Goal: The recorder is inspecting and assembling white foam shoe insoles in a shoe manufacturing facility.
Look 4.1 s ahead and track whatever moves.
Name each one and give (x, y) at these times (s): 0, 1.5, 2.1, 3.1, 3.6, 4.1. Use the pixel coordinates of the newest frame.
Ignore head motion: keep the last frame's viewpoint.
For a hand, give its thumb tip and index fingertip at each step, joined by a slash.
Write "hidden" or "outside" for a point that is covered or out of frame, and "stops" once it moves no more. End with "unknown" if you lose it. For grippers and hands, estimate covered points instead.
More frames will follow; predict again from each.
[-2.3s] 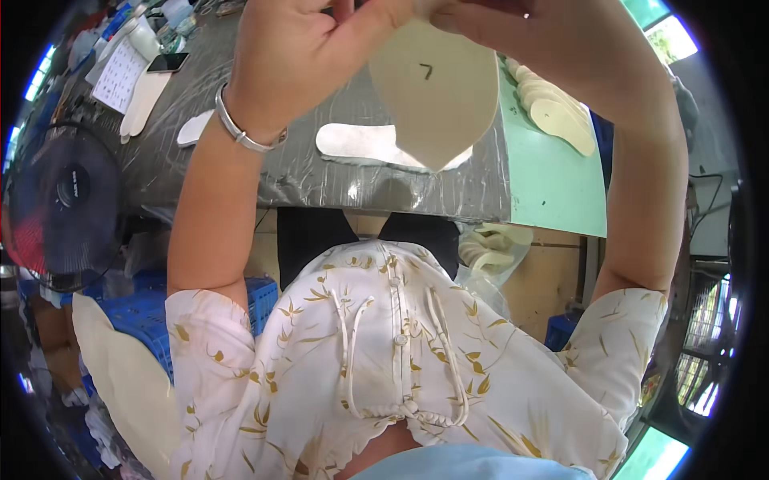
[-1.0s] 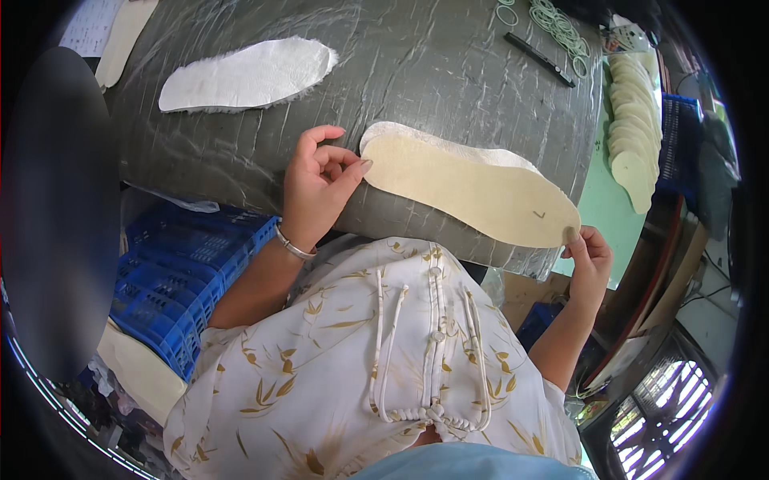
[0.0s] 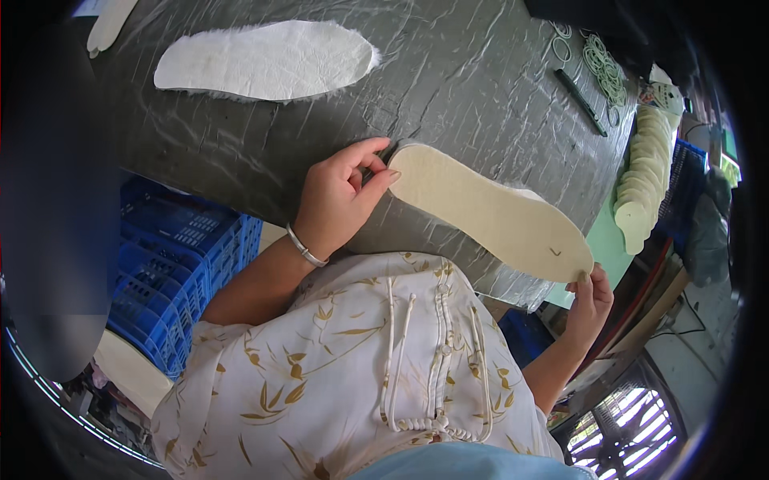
cream foam insole marked 7: (490, 216) (487, 221) (461, 225) (488, 221) (487, 217) (493, 213)
left hand: (389, 178)/(388, 145) (365, 176)/(362, 168) (398, 195)/(396, 132) (417, 219)/(460, 175) (410, 217)/(457, 172) (435, 226)/(478, 168)
right hand: (581, 274)/(578, 272) (565, 269)/(563, 267) (563, 257)/(557, 255) (549, 250)/(542, 247) (539, 244)/(535, 248) (542, 237)/(536, 236)

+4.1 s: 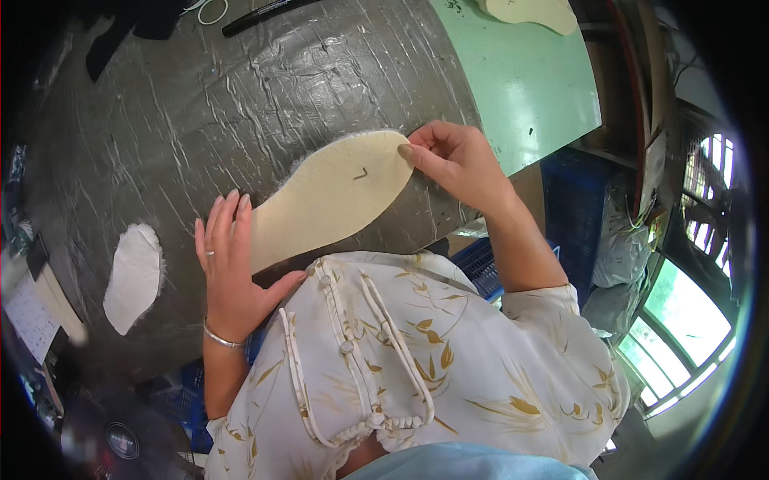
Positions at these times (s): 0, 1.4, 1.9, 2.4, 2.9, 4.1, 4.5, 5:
cream foam insole marked 7: (322, 202) (221, 412) (164, 321) (182, 321) (187, 297) (310, 225) (319, 234) (340, 227)
white fleece insole: (300, 162) (287, 337) (195, 305) (217, 304) (207, 290) (303, 227) (311, 246) (334, 238)
left hand: (292, 264)/(256, 203) (258, 402)/(216, 351) (111, 370)/(82, 340) (141, 341)/(120, 305) (115, 364)/(97, 332) (189, 305)/(180, 294) (191, 298)/(183, 284) (225, 282)/(211, 259)
right hand: (410, 149)/(413, 148) (318, 444)/(269, 402) (305, 303)/(271, 265) (268, 352)/(248, 330) (319, 265)/(307, 251) (426, 168)/(402, 147) (420, 205)/(418, 175) (434, 212)/(431, 199)

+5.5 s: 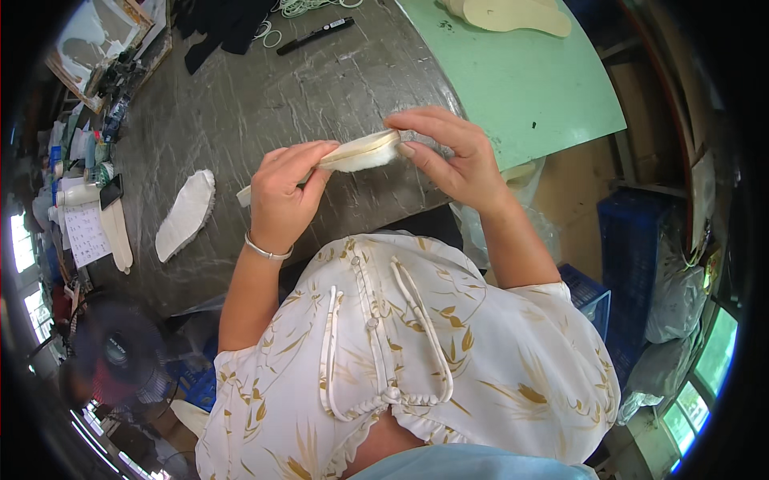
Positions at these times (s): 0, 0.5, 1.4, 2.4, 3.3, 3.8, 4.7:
cream foam insole marked 7: (354, 146) (241, 107) (309, 143) (223, 132) (243, 98) (311, 90) (406, 93)
white fleece insole: (364, 158) (234, 148) (258, 138) (224, 148) (275, 130) (361, 41) (402, 82)
left hand: (325, 166)/(333, 147) (197, 139)/(209, 114) (193, 112)/(213, 70) (157, 150)/(163, 136) (219, 106)/(239, 92) (311, 69)/(335, 50) (365, 93)/(391, 99)
right hand: (407, 151)/(395, 124) (340, 97)/(313, 86) (192, 91)/(210, 83) (311, 132)/(305, 121) (282, 115)/(273, 95) outside (441, 82)/(429, 56)

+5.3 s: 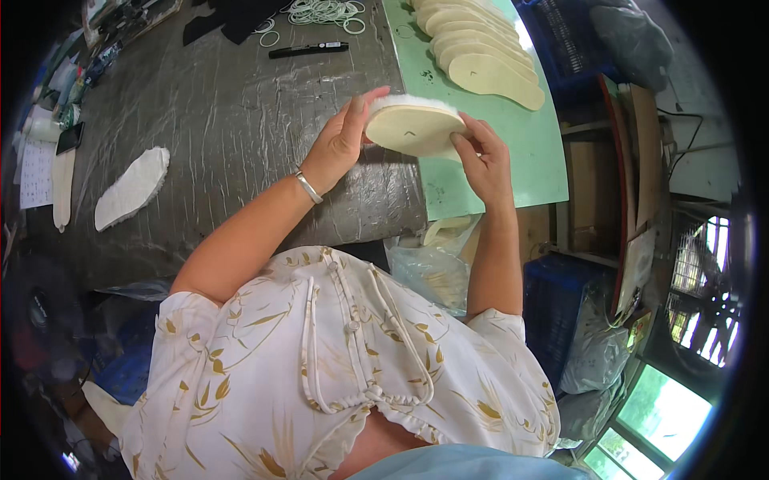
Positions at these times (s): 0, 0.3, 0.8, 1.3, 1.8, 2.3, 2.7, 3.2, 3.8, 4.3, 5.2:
cream foam insole marked 7: (416, 132) (428, 145) (442, 148) (492, 97) (497, 87) stops
white fleece insole: (415, 102) (416, 119) (449, 122) (489, 78) hidden hidden hidden hidden hidden hidden hidden
white fleece insole: (132, 188) (132, 188) (132, 188) (132, 188) (132, 188) (142, 182) (275, 152) (273, 170) (266, 186) stops
cream foam insole marked 7: hidden hidden hidden hidden hidden (161, 443) (161, 443) (161, 443) (167, 447) (131, 422) (79, 430)
left hand: (369, 104)/(386, 95) (407, 159)/(407, 101) (410, 148)/(409, 136) (346, 162)/(349, 141) (167, 200)/(152, 188) (176, 187)/(173, 185) (334, 181)/(328, 179) (320, 197)/(311, 178) (174, 425)/(163, 433) (124, 445)/(126, 445) unknown
right hand: (457, 139)/(457, 116) (463, 149)/(462, 127) (470, 152)/(470, 131) (509, 100)/(509, 86) (498, 106)/(509, 88) (370, 114)/(365, 102) (391, 136)/(387, 142) (411, 145)/(407, 148) (352, 74)/(355, 71) (361, 93)/(361, 94) (275, 130)/(284, 123)

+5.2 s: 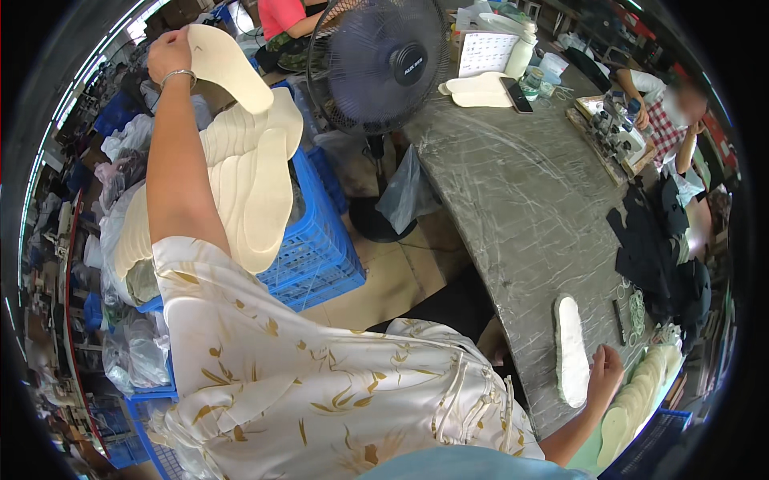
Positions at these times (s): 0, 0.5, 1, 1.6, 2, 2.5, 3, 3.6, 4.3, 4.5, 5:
cream foam insole marked 7: (226, 66) outside (640, 250) (647, 267) (602, 259) (545, 256) (539, 272) (552, 159) (547, 108) (547, 115) (559, 120)
right hand: (602, 349)/(600, 348) (652, 289)/(653, 284) (636, 310)/(628, 282) (626, 330)/(632, 310) (609, 295)/(615, 270) (564, 285)/(570, 259) (553, 284)/(562, 261) (550, 224)/(562, 195) (554, 174)/(562, 147) (553, 171)/(560, 145) (569, 175)/(573, 154)

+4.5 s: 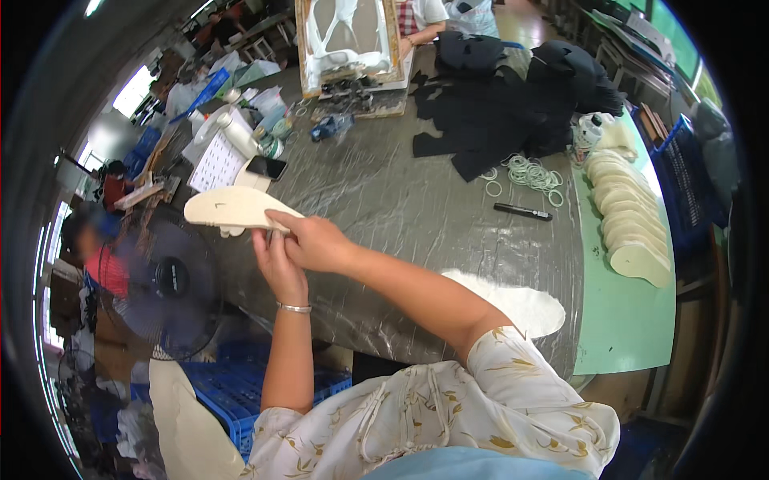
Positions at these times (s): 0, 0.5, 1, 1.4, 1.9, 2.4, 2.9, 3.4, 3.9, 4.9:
cream foam insole marked 7: (243, 209) (254, 195) (255, 207) (257, 212) (258, 222) (286, 197) (341, 139) (380, 103) (396, 84) (452, 28)
left hand: (276, 230)/(263, 211) (289, 212)/(269, 197) (295, 221)/(270, 206) (297, 227)/(274, 212) (293, 229)/(267, 217) (337, 214)/(300, 199) (396, 161)/(353, 138) (429, 126)/(382, 102) (436, 104)/(395, 81) (406, 197)/(394, 176)
right hand: (288, 241)/(273, 212) (304, 222)/(292, 198) (307, 229)/(298, 211) (309, 236)/(304, 220) (329, 245)/(316, 221) (347, 196)/(331, 191) (413, 152)/(398, 154) (437, 184)/(429, 183) (437, 191)/(430, 193) (438, 189)/(431, 190)

